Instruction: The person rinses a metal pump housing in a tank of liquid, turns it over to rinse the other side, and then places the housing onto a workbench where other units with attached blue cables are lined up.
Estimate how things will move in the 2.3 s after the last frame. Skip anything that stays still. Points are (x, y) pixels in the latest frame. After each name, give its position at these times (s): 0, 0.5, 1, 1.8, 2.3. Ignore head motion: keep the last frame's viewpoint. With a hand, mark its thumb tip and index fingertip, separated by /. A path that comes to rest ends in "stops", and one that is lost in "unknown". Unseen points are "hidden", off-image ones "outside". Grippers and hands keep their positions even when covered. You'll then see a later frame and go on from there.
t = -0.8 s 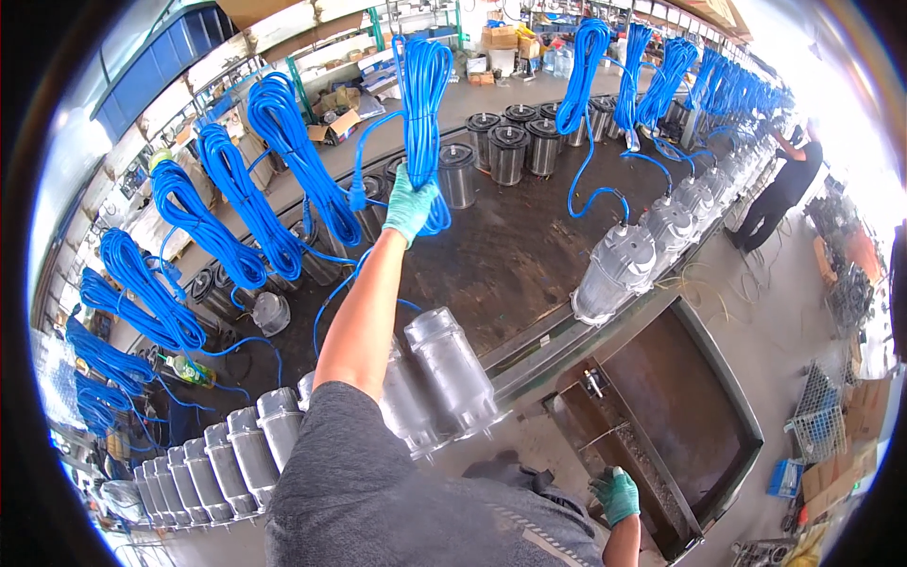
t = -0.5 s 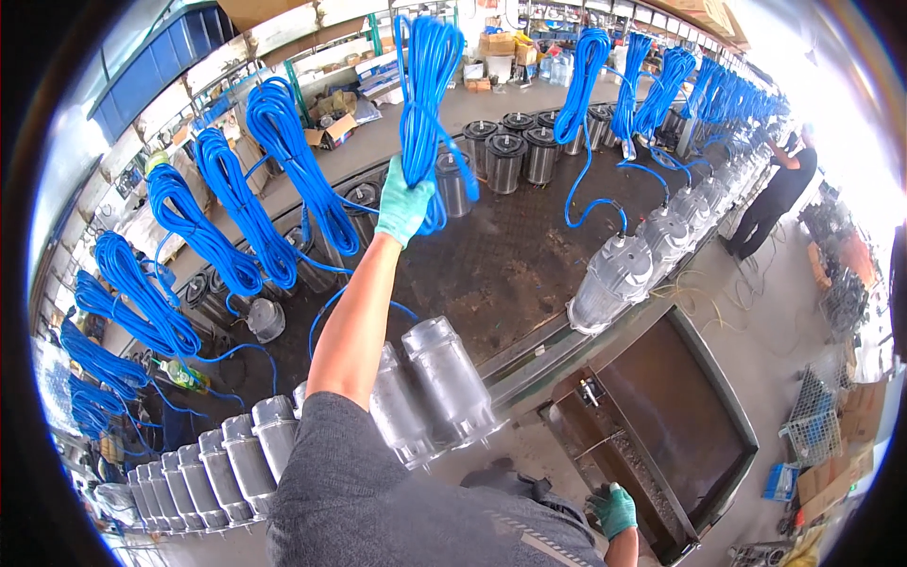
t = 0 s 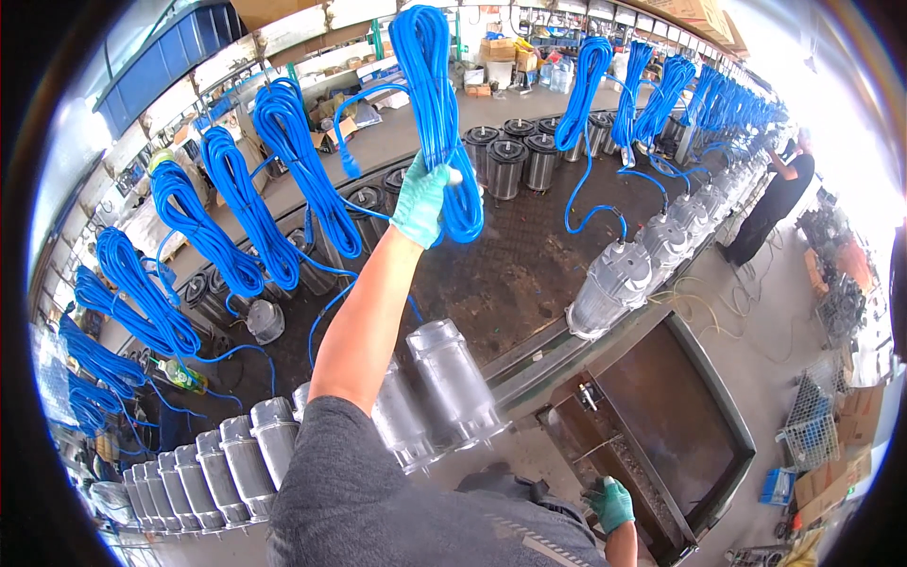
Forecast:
coiled blue cable bundle: (437, 122) (407, 122) (408, 130) (414, 123) (394, 124)
left hand: (456, 176)/(456, 152) (421, 173)/(402, 162) (421, 177)/(403, 166) (430, 169)/(414, 160) (412, 169)/(394, 152)
right hand: (607, 478)/(599, 479) (609, 479)/(599, 481) (605, 486)/(595, 488) (603, 498)/(594, 497) (621, 516)/(613, 514)

